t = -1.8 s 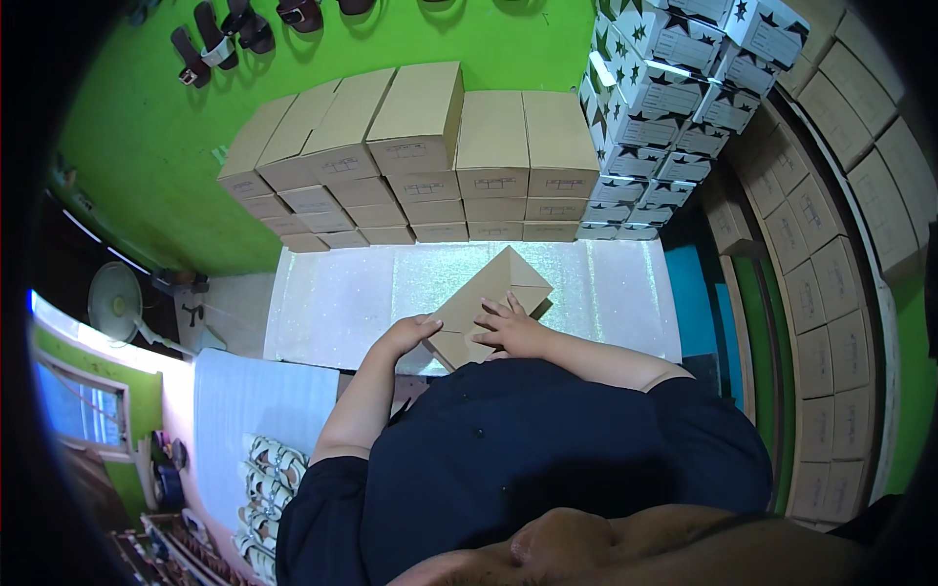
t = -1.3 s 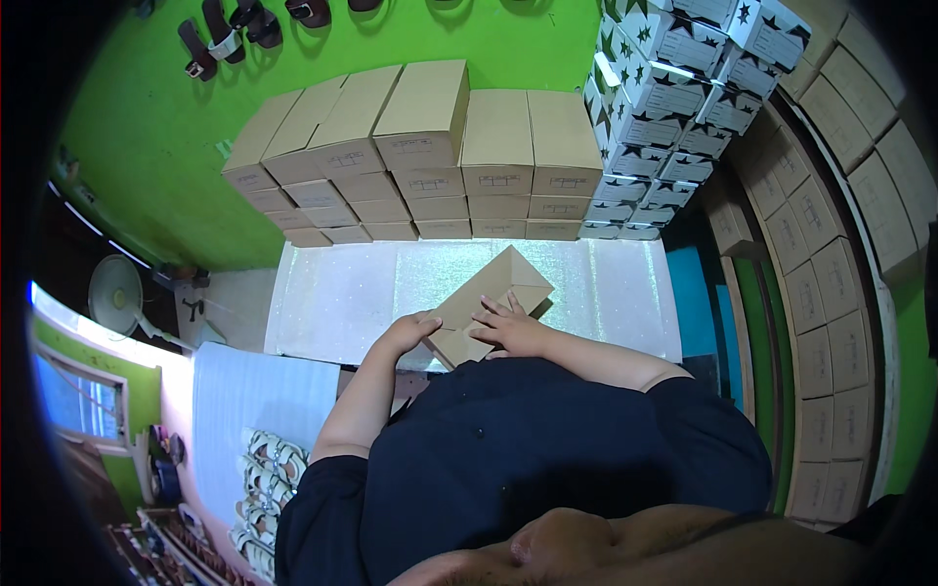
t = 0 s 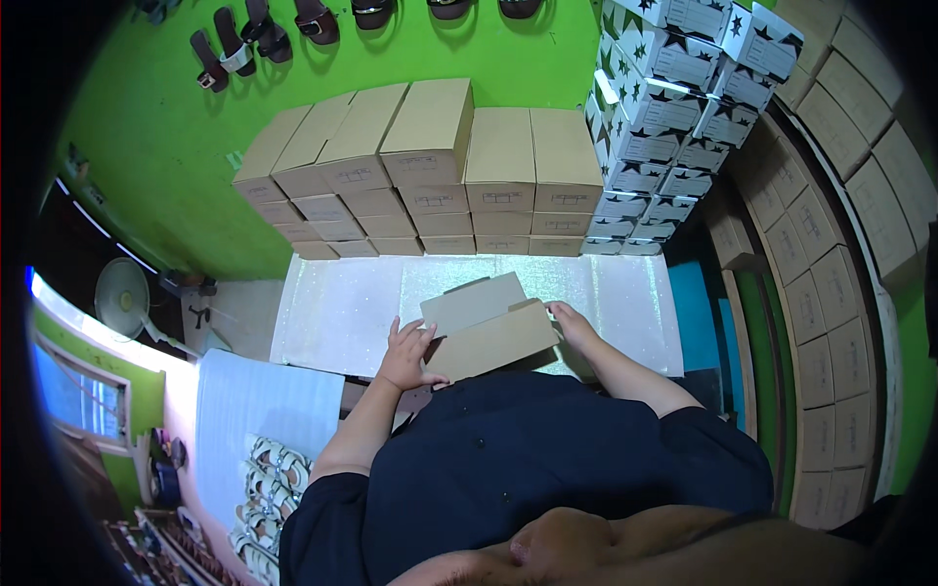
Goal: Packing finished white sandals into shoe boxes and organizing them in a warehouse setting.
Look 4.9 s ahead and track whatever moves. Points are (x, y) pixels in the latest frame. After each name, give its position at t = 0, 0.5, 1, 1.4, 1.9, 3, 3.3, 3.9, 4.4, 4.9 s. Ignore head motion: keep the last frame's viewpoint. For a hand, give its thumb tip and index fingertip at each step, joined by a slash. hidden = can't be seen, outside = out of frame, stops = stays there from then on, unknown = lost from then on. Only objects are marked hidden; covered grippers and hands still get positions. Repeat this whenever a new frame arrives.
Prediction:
brown cardboard shoe box: (490, 334) (492, 332) (473, 311) (474, 306) (474, 307) (464, 297) stops
left hand: (446, 384)/(436, 325) (449, 372)/(442, 346) (443, 362)/(438, 337) (440, 361)/(428, 324) (437, 358)/(428, 324) (322, 417)/(292, 401) unknown
right hand: (552, 302)/(540, 303) (531, 292)/(538, 303) (539, 323)/(538, 293) (533, 312)/(538, 285) (532, 309)/(536, 281) (420, 372)/(409, 336) (339, 434)/(316, 405) (309, 548)/(277, 551) (289, 565)/(282, 569) (284, 558)/(278, 567)

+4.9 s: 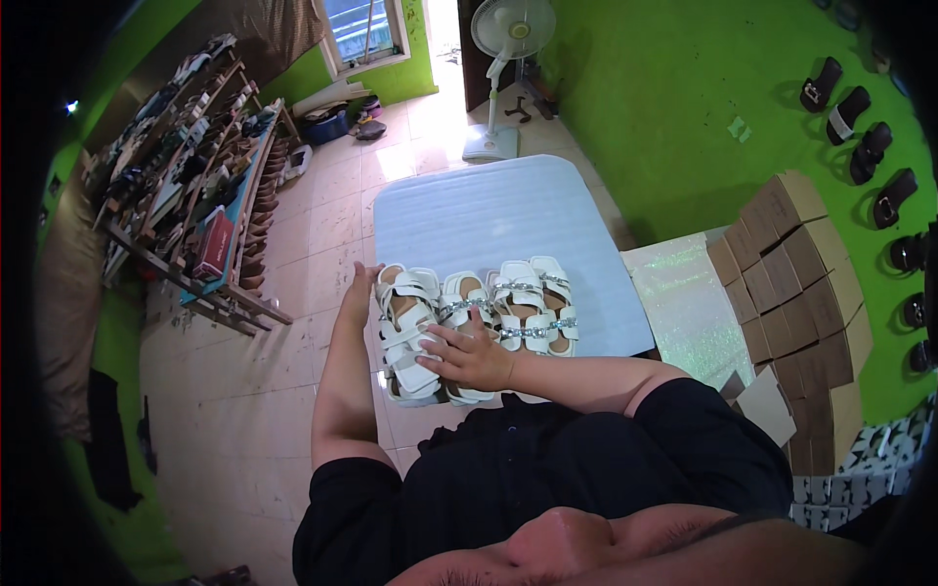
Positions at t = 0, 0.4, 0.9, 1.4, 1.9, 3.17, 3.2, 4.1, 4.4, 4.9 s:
pair of white strappy sandals: (409, 330) (435, 305) (649, 302) (758, 414) (736, 441) (721, 445) (720, 446) (717, 440) (715, 440) (718, 447)
left hand: (357, 262)/(386, 268) (333, 254)/(373, 246) (517, 220)/(560, 219) (716, 338)/(725, 352) (707, 391)/(705, 395) (686, 427)/(712, 412) (686, 427)/(712, 412) (686, 422)/(717, 401) (688, 421)/(716, 400) (706, 442)/(712, 440)
right hand: (444, 365)/(424, 359) (491, 339)/(472, 326) (683, 346)/(683, 334) (764, 449)/(771, 435) (742, 464)/(742, 459) (710, 486)/(722, 465) (708, 485)/(720, 465) (714, 455)/(713, 451) (717, 456)/(717, 449) (716, 464)/(721, 454)

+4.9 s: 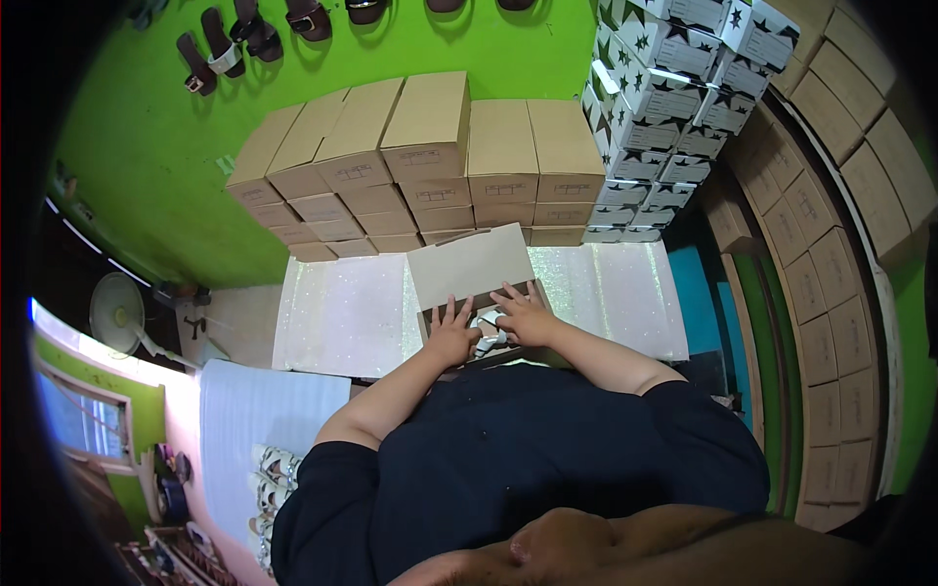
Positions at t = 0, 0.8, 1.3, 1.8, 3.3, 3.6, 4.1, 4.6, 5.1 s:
brown cardboard shoe box: (478, 293) (478, 293) (478, 293) (484, 294) (496, 320) (488, 320) (484, 321) (465, 315) (412, 326)
left hand: (476, 346)/(480, 334) (465, 332)/(467, 324) (433, 341)/(411, 311) (452, 356)/(436, 314) (468, 350)/(443, 292) (477, 351)/(462, 302) (465, 347)/(450, 307) (434, 341)/(424, 306) (432, 364)/(412, 310)
right hand: (512, 337)/(503, 328) (511, 336)/(510, 329) (543, 309)/(555, 285) (532, 348)/(540, 299) (557, 294)/(539, 288) (550, 303)/(536, 297) (554, 334)/(546, 300) (532, 319)/(512, 292) (457, 351)/(440, 300)

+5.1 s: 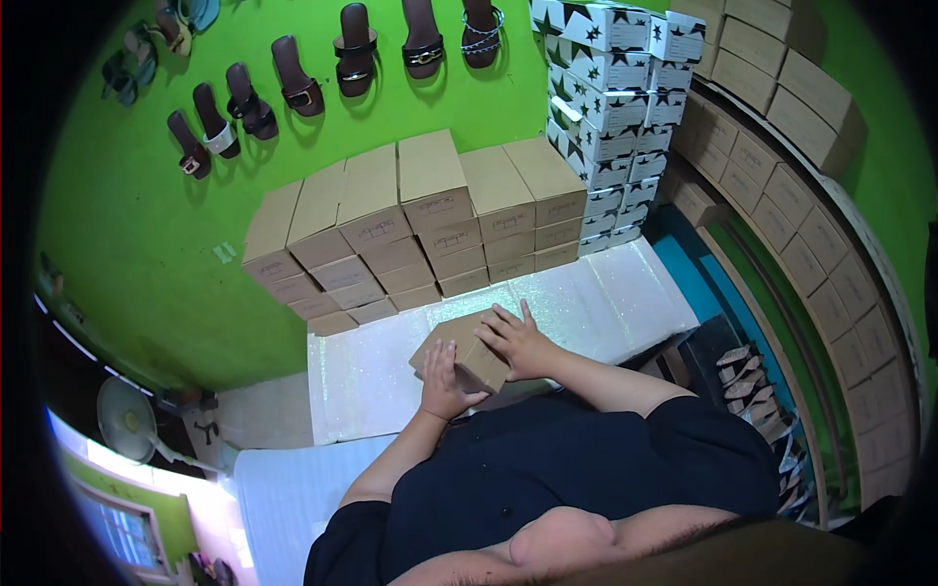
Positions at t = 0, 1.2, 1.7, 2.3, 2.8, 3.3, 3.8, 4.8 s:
brown cardboard shoe box: (469, 350) (701, 259) (729, 251) (715, 234) stops
brown cardboard shoe box: (435, 182) (435, 182) (435, 182) (435, 182) (435, 182) (435, 182) (435, 182) (450, 165)
left hand: (483, 394)/(456, 345) (609, 314)/(626, 271) (617, 314)/(630, 277) (593, 321)/(597, 280) (587, 325)/(589, 285) (577, 330)/(577, 291) (518, 347)/(509, 306) (446, 399)/(425, 360)
right hand: (504, 374)/(479, 330) (702, 311)/(722, 274) (723, 284)/(737, 261) (706, 266)/(724, 241) (705, 263)/(723, 239) (704, 266)/(726, 241) (595, 270)/(592, 235) (461, 187)/(446, 150)

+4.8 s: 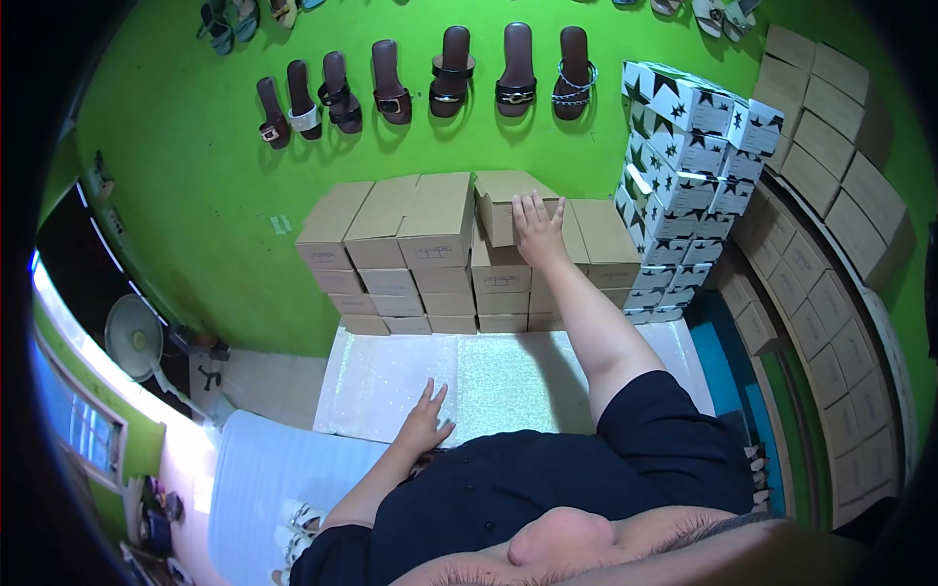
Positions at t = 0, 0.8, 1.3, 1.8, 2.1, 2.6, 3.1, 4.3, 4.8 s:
brown cardboard shoe box: (516, 208) (547, 357) (561, 385) (553, 375) (550, 374) (552, 369) (558, 369) stops
left hand: (453, 428)/(445, 386) (489, 366)/(471, 341) (535, 423)/(521, 406) (525, 423)/(522, 419) (526, 427)/(522, 423) (525, 423)/(503, 391) (527, 422)/(519, 407) (474, 493)/(449, 460) (375, 571)/(328, 551)
right hand: (521, 232)/(516, 193) (613, 382)/(611, 350) (603, 402)/(617, 350) (587, 342)/(592, 325) (583, 351)/(592, 349) (596, 382)/(602, 347) (601, 383)/(599, 366) (573, 406)/(570, 401) (421, 516)/(418, 507)

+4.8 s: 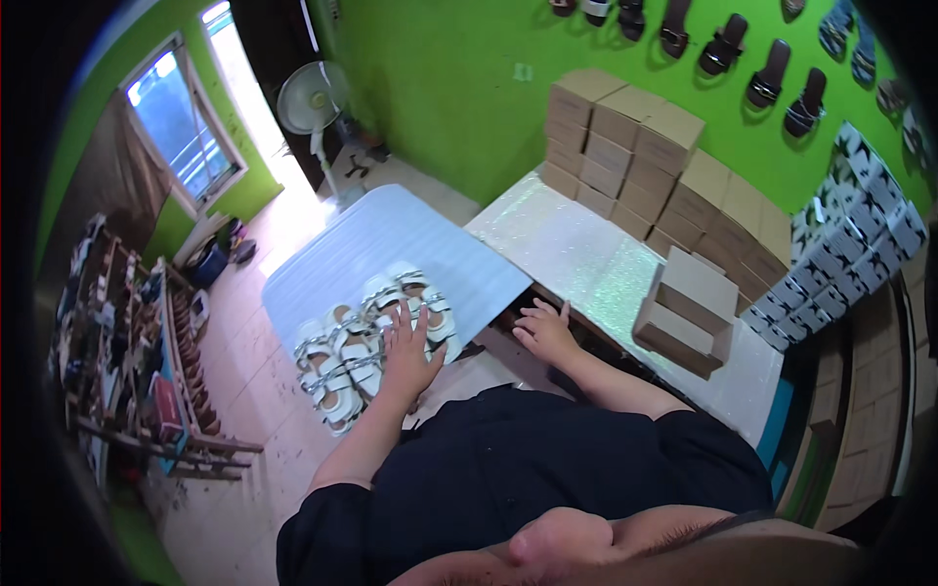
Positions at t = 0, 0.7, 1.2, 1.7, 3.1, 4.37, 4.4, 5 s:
pair of white sandals with silver chains: (393, 309) (396, 312) (422, 298) (629, 269) (668, 329) (670, 335) stops
right hand: (518, 335)/(519, 328) (425, 351)/(401, 343) (454, 318)/(435, 310) (648, 310)/(640, 296) (700, 350)/(693, 347) (681, 347)/(681, 346) (680, 348)/(680, 347) (709, 356)/(720, 339)

